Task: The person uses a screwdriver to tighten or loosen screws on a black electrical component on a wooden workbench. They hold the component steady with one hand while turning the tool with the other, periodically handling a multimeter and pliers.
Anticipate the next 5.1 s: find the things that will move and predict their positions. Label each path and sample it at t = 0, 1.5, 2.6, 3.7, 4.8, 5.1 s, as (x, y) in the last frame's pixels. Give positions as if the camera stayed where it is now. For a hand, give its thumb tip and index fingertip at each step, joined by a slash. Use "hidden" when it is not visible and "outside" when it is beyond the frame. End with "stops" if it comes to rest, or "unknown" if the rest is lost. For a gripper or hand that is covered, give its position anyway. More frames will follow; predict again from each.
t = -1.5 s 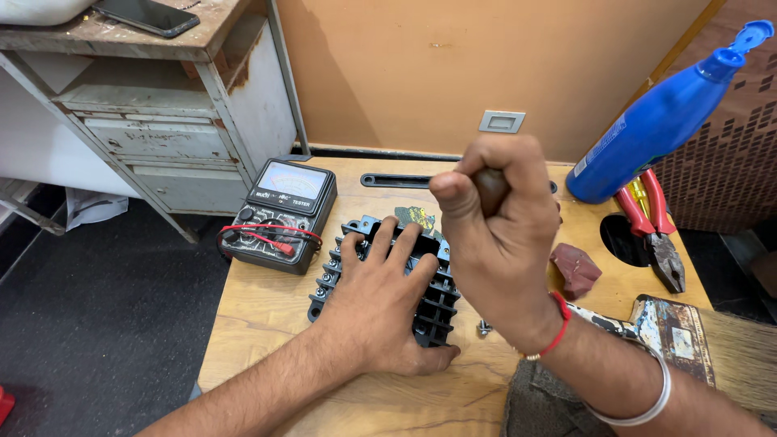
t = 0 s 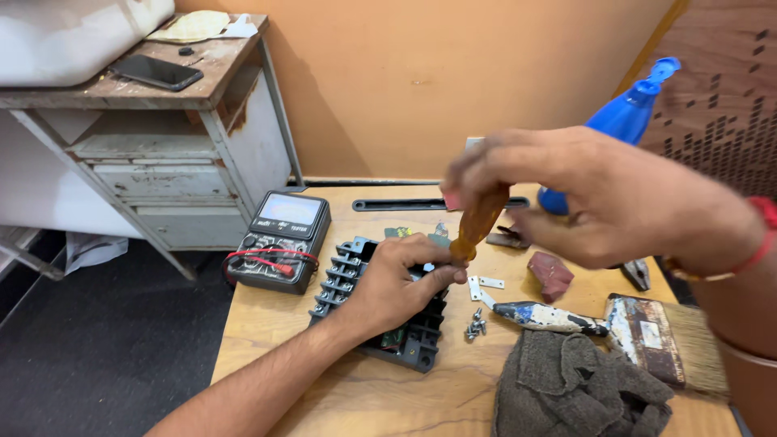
amber-handled screwdriver: (471, 233) (469, 229) (473, 229) (483, 215) (477, 217) (459, 219)
left hand: (458, 275)/(459, 268) (473, 264)/(481, 232) (480, 259)/(493, 238) (494, 276)/(490, 259) (486, 257)/(485, 245) (489, 262)/(486, 252)
right hand: (510, 221)/(467, 205) (486, 219)/(464, 192) (508, 203)/(463, 199) (473, 230)/(483, 181) (469, 220)/(491, 178) (454, 234)/(461, 149)

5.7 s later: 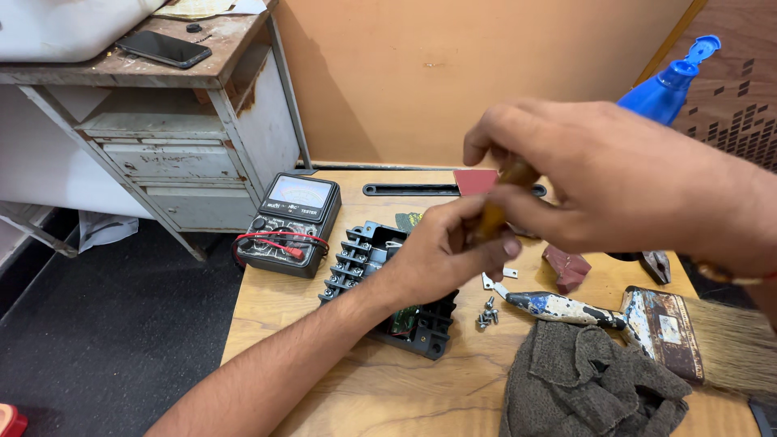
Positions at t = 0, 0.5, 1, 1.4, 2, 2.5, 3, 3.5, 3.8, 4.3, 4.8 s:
amber-handled screwdriver: (493, 216) (493, 220) (488, 228) (491, 204) (490, 207) (430, 168) (433, 172) (412, 170) (413, 187) (407, 193) (402, 203)
small metal contact strip: hidden hidden hidden hidden hidden hidden hidden hidden hidden (445, 279) (461, 288)
left hand: (513, 250)/(519, 227) (511, 252)/(526, 218) (512, 254)/(492, 218) (501, 241)/(487, 217) (494, 245)/(491, 216) (445, 190)/(444, 173) (447, 195)/(444, 177) (422, 195)/(421, 177) (428, 208)/(423, 189) (422, 212)/(420, 195) (417, 218)/(415, 200)
right hand: (495, 201)/(481, 160) (492, 217)/(482, 174) (499, 207)/(510, 169) (487, 227)/(479, 163) (548, 185)/(498, 132) (487, 292)/(487, 282) (473, 337)/(478, 319) (488, 269)/(488, 257) (489, 278)/(483, 262) (482, 301)/(477, 278) (458, 300)/(466, 289)

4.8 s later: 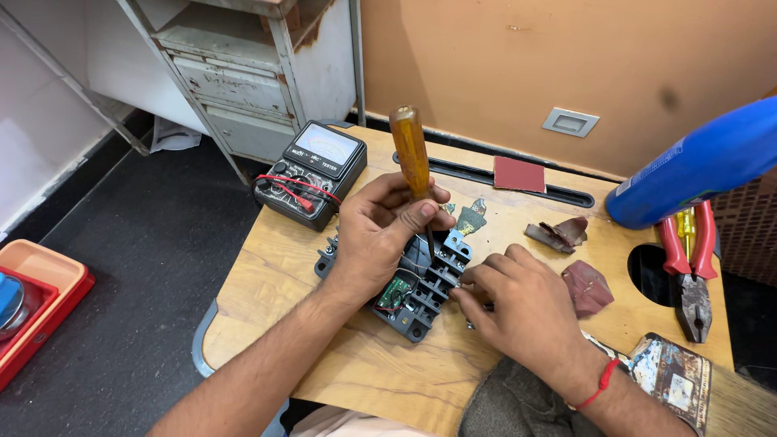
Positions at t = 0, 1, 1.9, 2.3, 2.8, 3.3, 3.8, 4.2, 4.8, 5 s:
amber-handled screwdriver: (419, 185) (517, 206) (501, 199) (473, 202) (470, 198) (469, 193) (475, 197) (482, 200) (474, 198) (477, 179)
small metal contact strip: (464, 285) (515, 274) stops
left hand: (430, 204)/(435, 185) (519, 240)/(515, 200) (449, 327)/(428, 222) (449, 327)/(426, 222) (446, 326)/(427, 226) (452, 244)/(459, 209) (464, 236)/(474, 223) (476, 243)/(474, 225) (471, 238)/(476, 220) (469, 239)/(471, 229)
right hand: (457, 296)/(469, 287) (556, 160)/(521, 158) (574, 118)/(522, 153) (513, 129)/(482, 160) (496, 128)/(482, 176) (461, 159)/(500, 138) (491, 181)/(483, 125) (487, 193)/(486, 172) (466, 184)/(470, 162) (449, 191)/(467, 120)

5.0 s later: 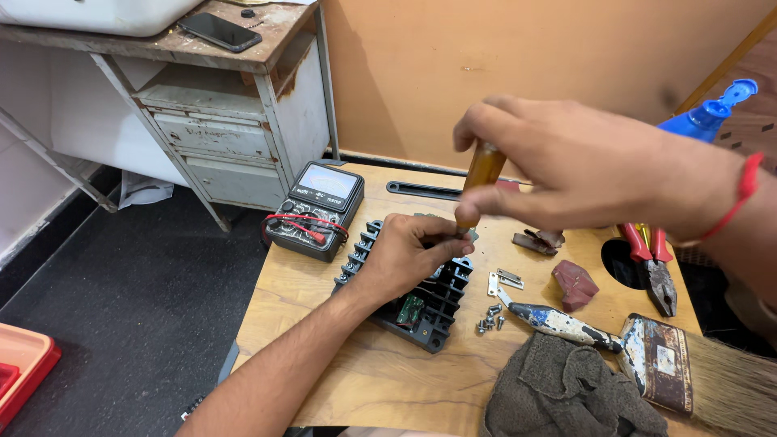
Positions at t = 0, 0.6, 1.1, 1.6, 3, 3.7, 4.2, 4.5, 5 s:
amber-handled screwdriver: (474, 194) (467, 219) (465, 219) (467, 212) (476, 220) (486, 230) (529, 221) (574, 227) (617, 230)
left hand: (468, 247)/(467, 240) (469, 255)/(463, 241) (468, 255)/(464, 238) (470, 250)/(454, 237) (432, 274)/(438, 271) (433, 277)/(441, 271) (447, 272)/(436, 270) (446, 269)/(437, 268) (482, 293)/(469, 287)
right hand: (459, 204)/(466, 146) (465, 203)/(475, 177) (464, 210)/(471, 180) (476, 194)/(495, 167) (484, 221)/(467, 193) (504, 236)/(486, 200) (585, 216)/(580, 197) (637, 227)/(635, 210) (678, 233)/(688, 212)

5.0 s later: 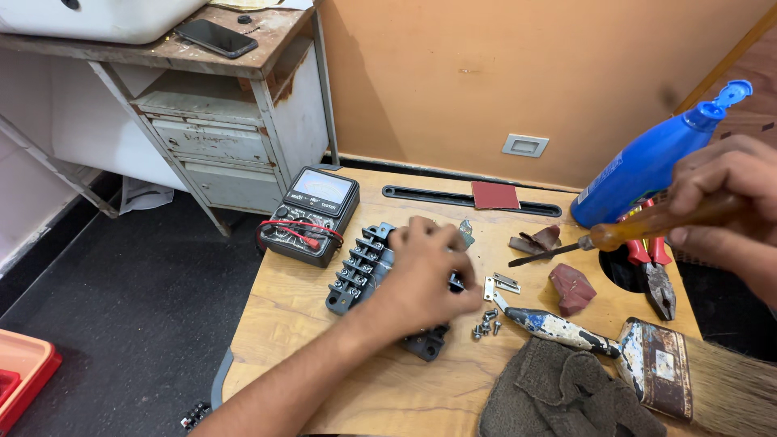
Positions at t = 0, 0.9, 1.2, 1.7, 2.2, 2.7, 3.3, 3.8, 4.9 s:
amber-handled screwdriver: (611, 234) (546, 238) (532, 235) (485, 238) (470, 238) (465, 231) (498, 243) (497, 234) (497, 232)
left hand: (476, 299)/(463, 292) (465, 336)/(457, 251) (465, 335)/(457, 251) (463, 335)/(456, 250) (458, 336)/(454, 252) (464, 281)/(457, 246) (483, 273)/(486, 267) (490, 272)/(490, 260) (486, 274)/(492, 261)
right hand: (672, 237)/(681, 216) (579, 223)/(571, 178) (563, 222)/(553, 179) (496, 222)/(490, 193) (470, 147)/(469, 187) (459, 195)/(463, 215) (544, 249)/(526, 238) (498, 218)/(492, 206) (504, 235)/(483, 199)

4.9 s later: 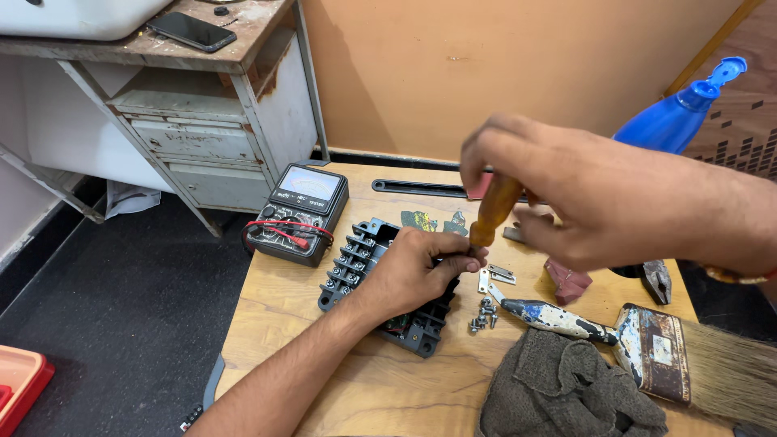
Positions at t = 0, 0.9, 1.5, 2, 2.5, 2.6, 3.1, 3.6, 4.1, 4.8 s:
amber-handled screwdriver: (488, 221) (482, 225) (478, 226) (484, 225) (480, 231) (481, 228) (422, 181) (416, 184) (424, 192) (416, 180)
left hand: (479, 264)/(484, 251) (480, 262)/(478, 250) (479, 263)/(484, 248) (475, 265)/(479, 253) (474, 260)/(483, 251) (471, 258)/(473, 248) (449, 226)/(443, 214) (442, 231)/(437, 217) (446, 236)/(439, 228) (430, 221)/(432, 217)
right hand: (494, 224)/(472, 188) (485, 216)/(482, 200) (507, 226)/(472, 208) (518, 213)/(476, 195) (526, 227)/(499, 226) (537, 208)/(494, 207) (503, 228)/(499, 220) (473, 292)/(450, 272) (479, 274)/(475, 263) (491, 290)/(483, 281)

